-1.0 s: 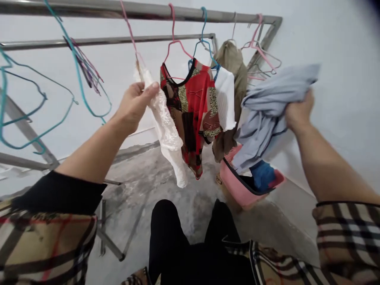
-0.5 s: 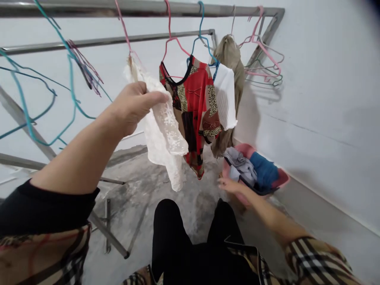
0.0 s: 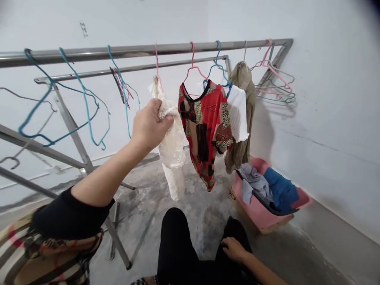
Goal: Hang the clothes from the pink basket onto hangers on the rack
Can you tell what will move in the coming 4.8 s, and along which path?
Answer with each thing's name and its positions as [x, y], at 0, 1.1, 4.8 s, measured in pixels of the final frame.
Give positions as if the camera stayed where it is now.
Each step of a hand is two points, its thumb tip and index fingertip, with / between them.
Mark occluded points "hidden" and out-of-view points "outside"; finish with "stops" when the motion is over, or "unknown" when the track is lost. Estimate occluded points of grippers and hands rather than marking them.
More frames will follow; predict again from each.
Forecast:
cream lace top: [171, 146] [176, 153] hidden
left hand: [171, 118]/[164, 115] [162, 135]/[166, 124] [194, 146]/[188, 143]
right hand: [225, 252]/[220, 250] [221, 238]/[215, 234] unknown

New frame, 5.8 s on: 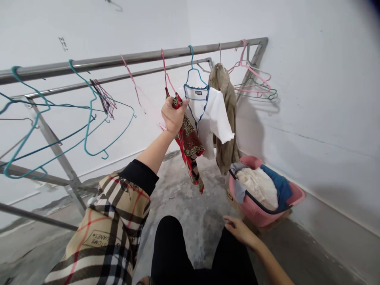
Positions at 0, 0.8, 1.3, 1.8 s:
red patterned top: [188, 139] [220, 218] [271, 179] hidden
left hand: [188, 98]/[179, 104] [231, 202]/[225, 206] [190, 200]/[188, 189] [171, 230]/[170, 221]

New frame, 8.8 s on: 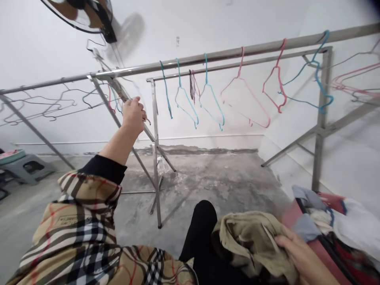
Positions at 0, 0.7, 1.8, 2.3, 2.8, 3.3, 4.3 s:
khaki trousers: [252, 241] [247, 222] [253, 226] [234, 208] [241, 222] [252, 228] [246, 219]
white wire hanger: hidden [224, 183] [284, 214] [286, 258] [267, 239] [277, 240] [267, 203]
right hand: [269, 237]/[257, 226] [243, 231]/[244, 216] [307, 248]/[295, 234] [315, 265]/[304, 268] [270, 233]/[265, 240] [280, 231]/[275, 239] [295, 238]/[293, 234]

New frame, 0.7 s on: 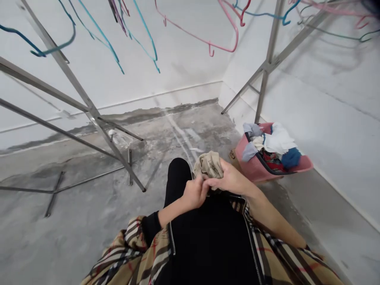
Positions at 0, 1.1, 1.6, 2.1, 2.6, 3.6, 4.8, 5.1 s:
khaki trousers: [209, 168] [215, 168] [197, 160] [205, 169] [214, 171] [208, 165] stops
white wire hanger: [185, 141] [237, 151] [238, 181] [225, 173] [232, 172] [225, 146] [218, 156] [209, 151]
left hand: [208, 181]/[208, 179] [205, 160]/[205, 163] [197, 149]/[196, 151] [208, 168]/[211, 168] [206, 164]/[212, 156] [191, 148]/[189, 144] [183, 161]/[185, 163] [177, 154]/[179, 152]
right hand: [206, 178]/[207, 164] [251, 170]/[244, 163] [255, 178]/[248, 182] [227, 169]/[224, 175] [234, 165]/[230, 171] [243, 164]/[242, 161] [260, 159]/[263, 153] [255, 171]/[252, 163]

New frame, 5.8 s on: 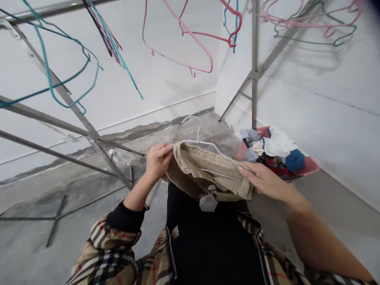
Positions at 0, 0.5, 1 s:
khaki trousers: [208, 174] [208, 173] [187, 168]
white wire hanger: [203, 147] [198, 146] [179, 151]
left hand: [173, 149]/[177, 147] [171, 148]/[175, 147] [209, 177]/[204, 166]
right hand: [238, 168]/[231, 172] [240, 176]/[232, 165] [202, 178]/[198, 179]

